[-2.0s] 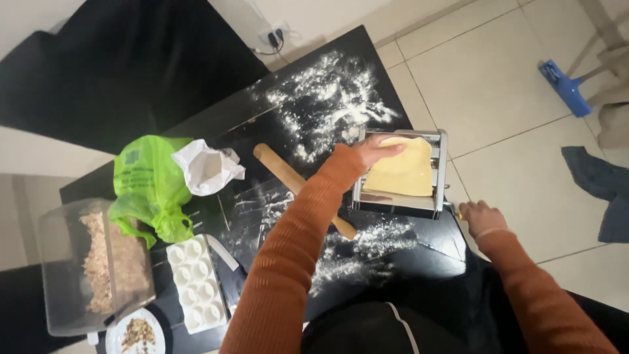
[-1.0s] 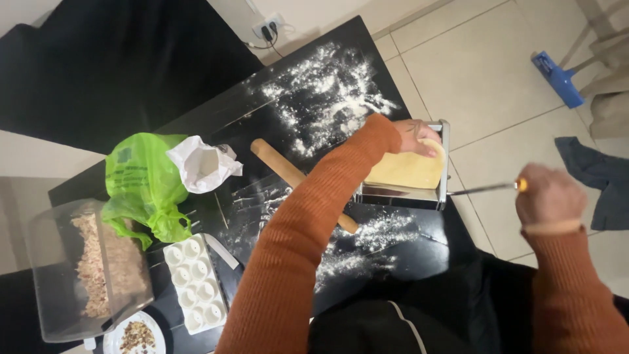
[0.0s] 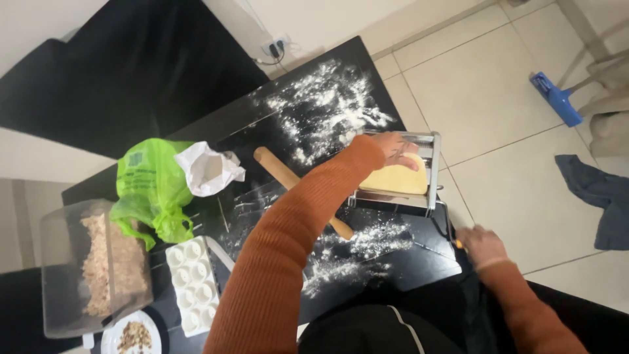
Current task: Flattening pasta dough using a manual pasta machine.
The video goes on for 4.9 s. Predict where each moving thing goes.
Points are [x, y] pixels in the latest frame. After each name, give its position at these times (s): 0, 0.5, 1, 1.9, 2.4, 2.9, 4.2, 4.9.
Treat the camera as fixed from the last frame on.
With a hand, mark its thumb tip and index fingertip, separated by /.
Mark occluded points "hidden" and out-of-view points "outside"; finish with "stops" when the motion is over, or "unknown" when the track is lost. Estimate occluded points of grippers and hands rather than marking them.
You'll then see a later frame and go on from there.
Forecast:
yellow pasta dough sheet: [396, 178] [399, 168] [391, 153] [391, 153] [391, 153] [391, 153] hidden hidden
steel pasta machine with orange crank handle: [395, 176] [401, 168] [399, 149] [399, 152] [398, 154] [400, 152] stops
left hand: [419, 170]/[416, 152] [405, 156]/[405, 147] [371, 119]/[377, 106] [368, 121]/[377, 111] [364, 117]/[372, 107] [367, 120]/[375, 110] [360, 163]/[358, 158] [356, 162]/[359, 161]
right hand: [470, 243]/[459, 237] [479, 237]/[505, 239] [495, 97]/[505, 121] [508, 196]/[512, 218] [476, 105]/[483, 125] [466, 186]/[475, 201] [415, 136]/[426, 109] [418, 135]/[435, 105]

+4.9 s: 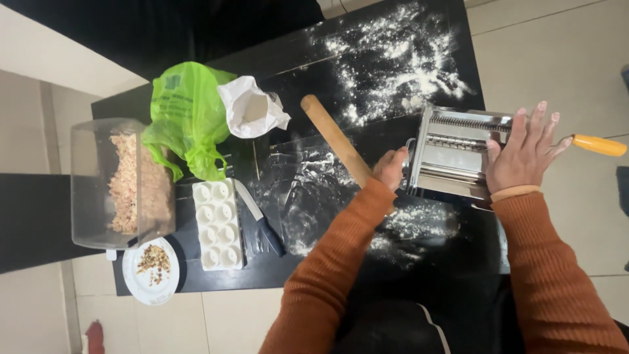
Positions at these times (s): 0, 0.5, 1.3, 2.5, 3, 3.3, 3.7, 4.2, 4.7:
yellow pasta dough sheet: hidden hidden hidden hidden [437, 219] [438, 234] [435, 247] [455, 283] [467, 180]
steel pasta machine with orange crank handle: [458, 157] [462, 160] [453, 192] stops
left hand: [401, 155]/[403, 154] [387, 162]/[398, 171] [428, 221]/[431, 208] [430, 202]/[429, 188] [419, 210]/[422, 195] [423, 232]/[438, 228] [428, 244]/[442, 236] [421, 236]/[461, 201] [454, 128]/[473, 133]
right hand: [487, 145]/[521, 116] [503, 144]/[536, 120] [469, 215]/[481, 212] [446, 203]/[460, 192] [448, 227]/[452, 225] [447, 253]/[450, 240] [456, 258]/[443, 242] [495, 244]/[467, 224] [507, 115]/[511, 99]

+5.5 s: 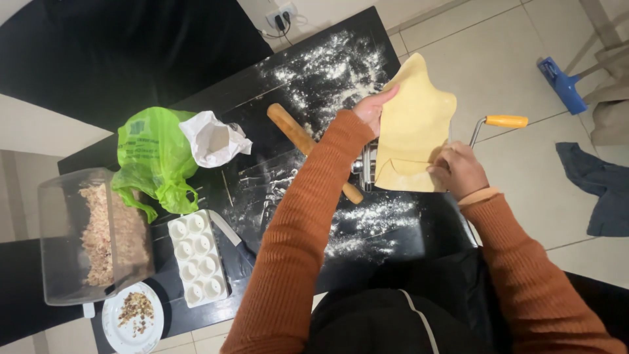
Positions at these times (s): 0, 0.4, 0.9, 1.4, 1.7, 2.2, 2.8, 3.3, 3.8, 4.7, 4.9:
yellow pasta dough sheet: [414, 128] [418, 126] [447, 112] [476, 109] [470, 123] [449, 114] [433, 100] [430, 103] [431, 102] [421, 106] [424, 107]
left hand: [396, 85]/[419, 94] [403, 81]/[425, 85] [423, 65]/[456, 67] [445, 92]/[481, 92] [446, 93]/[489, 97] [430, 56]/[469, 64] [407, 51]/[445, 56] [402, 54]/[441, 61] [406, 61]/[445, 71] [398, 61]/[431, 65] [401, 61]/[434, 69]
right hand: [430, 170]/[441, 164] [430, 174]/[438, 168] [449, 204]/[455, 202] [449, 178]/[440, 168] [434, 186]/[436, 162] [432, 173]/[426, 167] [427, 159]/[428, 154] [426, 160]/[427, 150] [509, 125]/[506, 115] [500, 240]/[504, 233] [526, 202]/[531, 209]

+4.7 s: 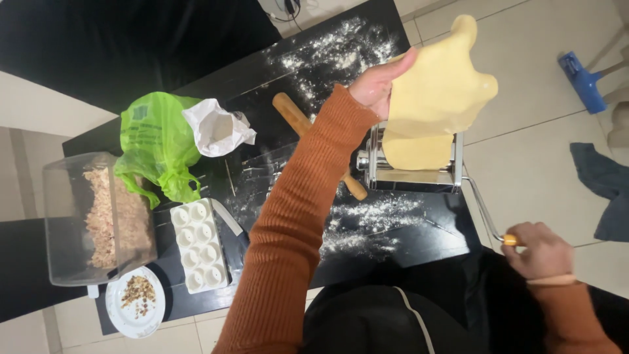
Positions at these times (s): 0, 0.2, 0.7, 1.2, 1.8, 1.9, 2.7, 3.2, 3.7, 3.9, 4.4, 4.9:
yellow pasta dough sheet: [434, 98] [437, 100] [427, 94] [431, 108] [431, 119] [427, 117] [405, 111] [428, 112] [423, 120] [418, 120] [409, 130] [408, 140]
steel pasta machine with orange crank handle: [415, 159] [415, 161] [413, 161] [419, 165] [425, 168] [422, 163] [402, 155] [415, 165] [412, 179] [412, 172] [412, 172] [406, 169]
left hand: [412, 49]/[447, 55] [416, 50]/[450, 59] [403, 44]/[436, 53] [412, 47]/[443, 57] [415, 60]/[442, 71] [411, 58]/[440, 69] [381, 56]/[406, 61] [421, 58]/[444, 68] [411, 68]/[436, 82] [401, 66]/[431, 79] [385, 67]/[411, 77] [401, 104]/[396, 116]
right hand: [507, 239]/[511, 232] [537, 202]/[542, 209] [506, 131]/[506, 127] [481, 219]/[475, 221] [559, 217]/[558, 224] [573, 197]/[568, 202] [474, 146]/[473, 138] [480, 192]/[470, 188] [491, 171]/[479, 163] [478, 133]/[468, 117] [437, 118]/[435, 125] [474, 169]/[475, 170]

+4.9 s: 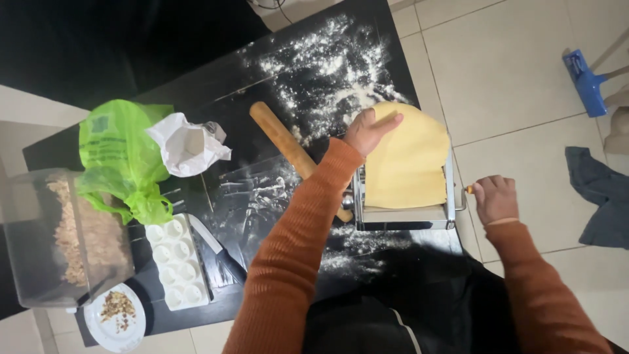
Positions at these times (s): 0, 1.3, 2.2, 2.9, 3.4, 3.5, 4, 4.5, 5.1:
yellow pasta dough sheet: [407, 157] [411, 159] [392, 155] [392, 158] [395, 154] [397, 151] [401, 142] [397, 137] [397, 138]
steel pasta machine with orange crank handle: [404, 188] [413, 182] [395, 175] [393, 175] [398, 184] [400, 183] [403, 172] stops
left hand: [400, 119]/[394, 130] [392, 124]/[378, 135] [368, 129]/[360, 137] [370, 126]/[357, 135] [376, 104]/[385, 104] [377, 103]/[390, 104] [375, 99]/[398, 99] [370, 101]/[393, 97] [373, 94]/[393, 96]
right hand: [476, 185]/[476, 185] [572, 214]/[563, 229] [483, 109]/[488, 130] [469, 218]/[475, 220] [516, 244]/[516, 255] [519, 243]/[519, 255] [548, 172]/[544, 198] [479, 100]/[484, 114] [455, 195]/[464, 202]

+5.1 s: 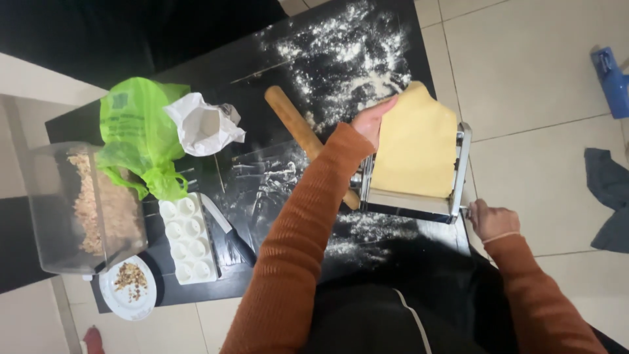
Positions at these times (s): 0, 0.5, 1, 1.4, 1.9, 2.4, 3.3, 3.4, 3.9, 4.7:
yellow pasta dough sheet: [416, 144] [417, 147] [417, 146] [417, 145] [421, 150] [427, 153] [423, 153] [423, 156] [427, 167] [431, 173]
steel pasta machine with orange crank handle: [414, 175] [416, 174] [415, 172] [416, 174] [415, 174] [422, 176] [416, 177] [416, 178] [421, 185] [427, 193]
left hand: [393, 98]/[414, 100] [397, 96]/[421, 102] [397, 99]/[420, 102] [400, 98]/[421, 104] [409, 107]/[427, 112] [413, 114]/[431, 122] [398, 101]/[424, 112] [400, 105]/[425, 117] [418, 128]/[435, 133] [429, 139]/[420, 142]
right hand: [470, 204]/[480, 211] [542, 241]/[543, 260] [531, 116]/[532, 130] [478, 180]/[483, 185] [479, 252]/[485, 261] [565, 210]/[565, 226] [478, 188]/[481, 192] [473, 197]/[477, 200] [478, 268]/[486, 277] [575, 234]/[572, 259]

